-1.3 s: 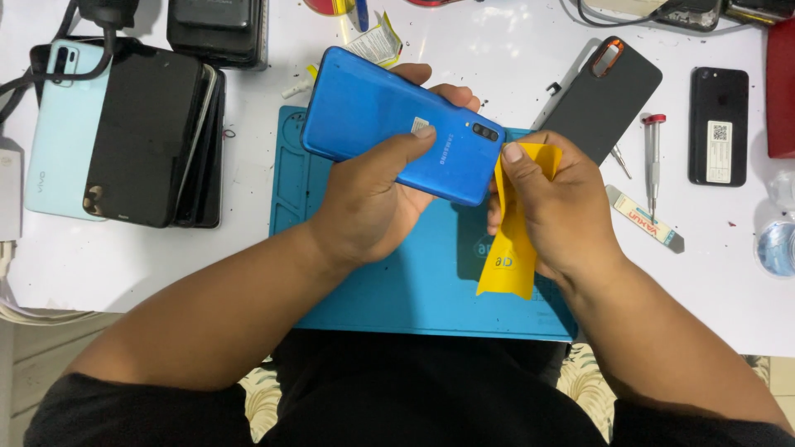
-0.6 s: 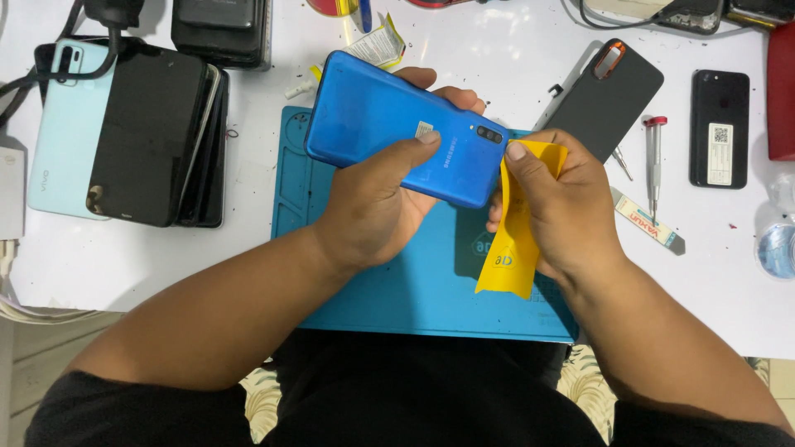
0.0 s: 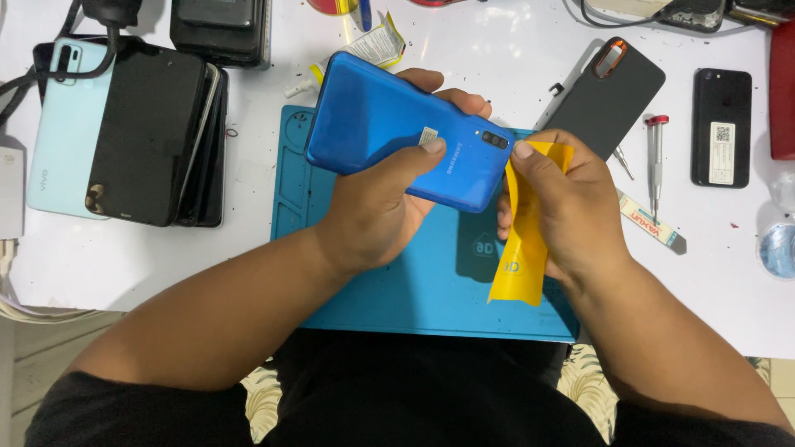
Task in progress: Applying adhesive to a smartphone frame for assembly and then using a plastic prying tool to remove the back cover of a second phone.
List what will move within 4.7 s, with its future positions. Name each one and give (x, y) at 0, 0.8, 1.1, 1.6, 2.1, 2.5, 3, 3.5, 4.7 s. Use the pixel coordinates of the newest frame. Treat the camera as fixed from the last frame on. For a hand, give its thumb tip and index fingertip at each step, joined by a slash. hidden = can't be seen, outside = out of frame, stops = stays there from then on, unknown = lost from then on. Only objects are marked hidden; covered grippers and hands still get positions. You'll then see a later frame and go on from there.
blue Samsung smartphone: (410, 133) (401, 133) (413, 138) (417, 143) (426, 157) (413, 144) (418, 146) (414, 141) (420, 149)
left hand: (440, 144)/(436, 87) (403, 98)/(447, 88) (425, 102)/(439, 103) (430, 111)/(443, 108) (450, 125)/(457, 130) (429, 110)/(438, 102) (432, 114)/(441, 106) (430, 103)/(438, 103) (444, 120)/(451, 119)
right hand: (517, 144)/(521, 159) (482, 172)/(490, 185) (480, 179)/(486, 191) (483, 178)/(491, 186) (482, 179)/(490, 189) (479, 186)/(488, 196) (481, 184)/(486, 190) (492, 182)/(498, 193) (483, 186)/(489, 195)

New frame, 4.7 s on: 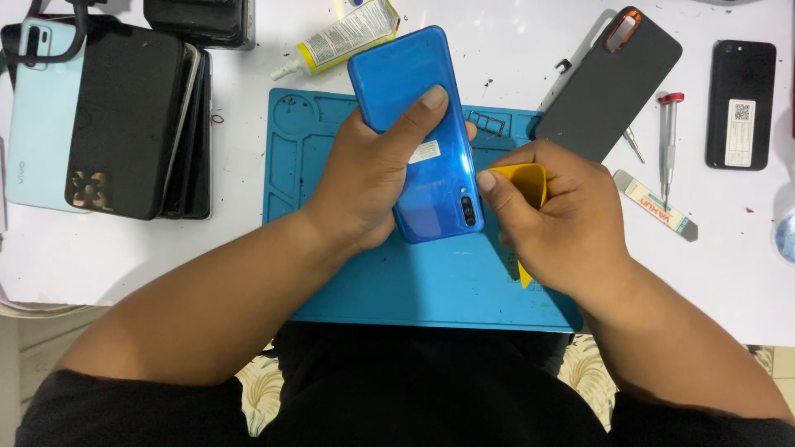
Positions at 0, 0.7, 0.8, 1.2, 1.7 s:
blue Samsung smartphone: (416, 134) (448, 177) (439, 170) (435, 165) (451, 186)
left hand: (441, 101)/(449, 100) (477, 144)/(474, 154) (467, 135)/(469, 136) (459, 122)/(460, 128) (457, 122)/(492, 158)
right hand: (484, 172)/(491, 182) (496, 149)/(507, 166) (488, 156)/(498, 169) (484, 163)/(489, 177) (503, 139)/(511, 157)

